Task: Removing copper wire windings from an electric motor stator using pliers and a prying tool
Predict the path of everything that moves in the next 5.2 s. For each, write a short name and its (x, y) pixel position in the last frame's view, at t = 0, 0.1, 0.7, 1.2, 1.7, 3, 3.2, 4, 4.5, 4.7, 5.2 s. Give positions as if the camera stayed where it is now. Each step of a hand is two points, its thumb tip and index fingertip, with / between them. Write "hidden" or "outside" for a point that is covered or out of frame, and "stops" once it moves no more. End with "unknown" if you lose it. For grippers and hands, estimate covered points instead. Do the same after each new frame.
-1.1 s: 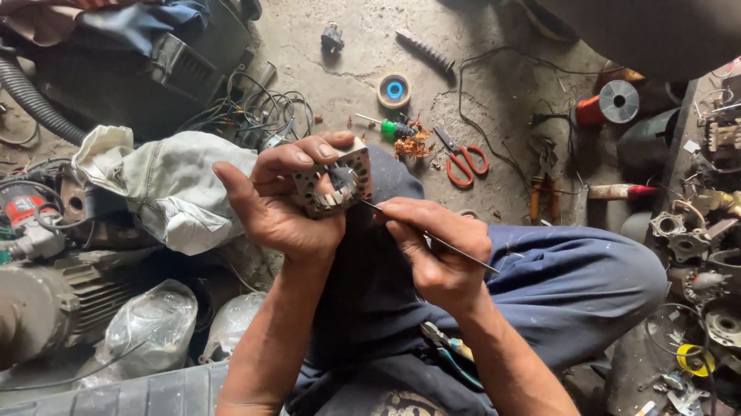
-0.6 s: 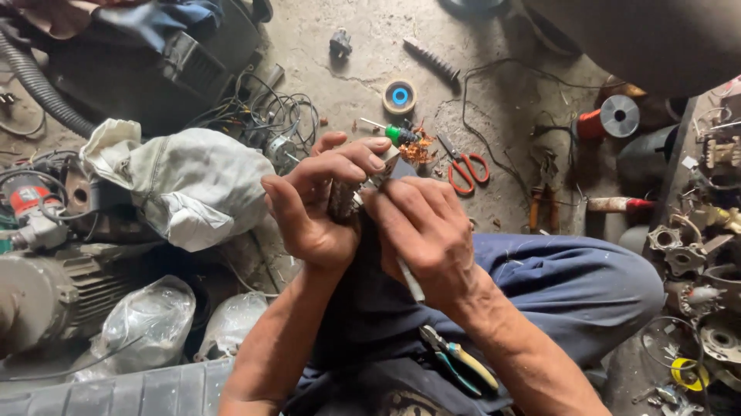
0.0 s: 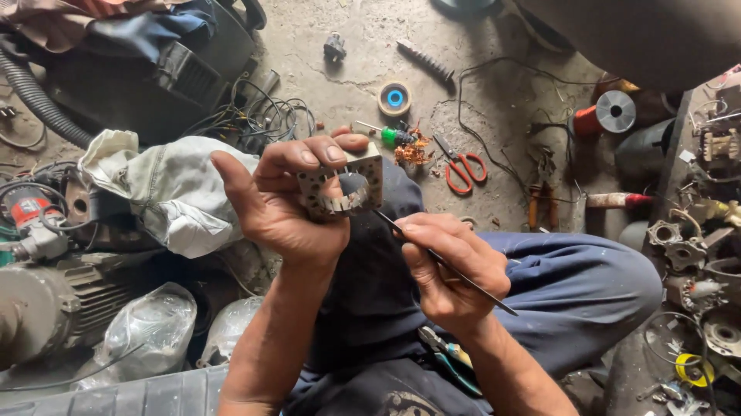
square slotted metal stator core: (342, 187) (347, 188) (355, 186) (350, 202) (379, 183) (367, 184) (367, 179) (364, 199) (361, 186) (351, 181) (355, 177)
thin flat metal prying blade: (445, 262) (439, 260) (416, 271) (427, 240) (500, 259) (443, 232) (432, 236) (429, 247) (441, 234) (465, 245) (448, 259)
left hand: (208, 168)/(310, 176) (210, 174)/(317, 181) (261, 181)/(353, 178) (323, 192)/(382, 191) (414, 197)/(396, 163) (304, 153)/(408, 144) (320, 153)/(409, 146) (329, 235)/(406, 184) (264, 187)/(375, 169) (212, 157)/(331, 161) (213, 134)/(342, 141)
right hand: (403, 248)/(408, 230) (398, 246)/(401, 230) (387, 232)/(382, 217) (397, 231)/(399, 213) (473, 245)/(478, 227) (408, 217)/(407, 207) (395, 213)/(389, 209) (399, 221)/(397, 207) (416, 224)/(412, 206) (437, 238)/(437, 217) (410, 245)/(416, 228)

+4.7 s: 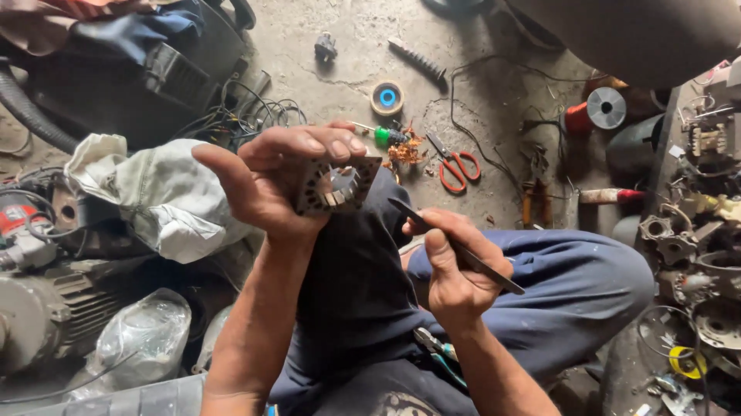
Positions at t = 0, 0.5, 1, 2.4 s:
thin flat metal prying blade: (455, 245) (438, 260) (417, 247) (410, 253)
left hand: (195, 165)/(316, 166) (195, 141)/(327, 146) (197, 143)/(318, 145) (204, 145)/(318, 140)
right hand: (427, 239)/(426, 218) (401, 247)/(406, 230) (385, 234)/(386, 220) (382, 239)/(384, 228)

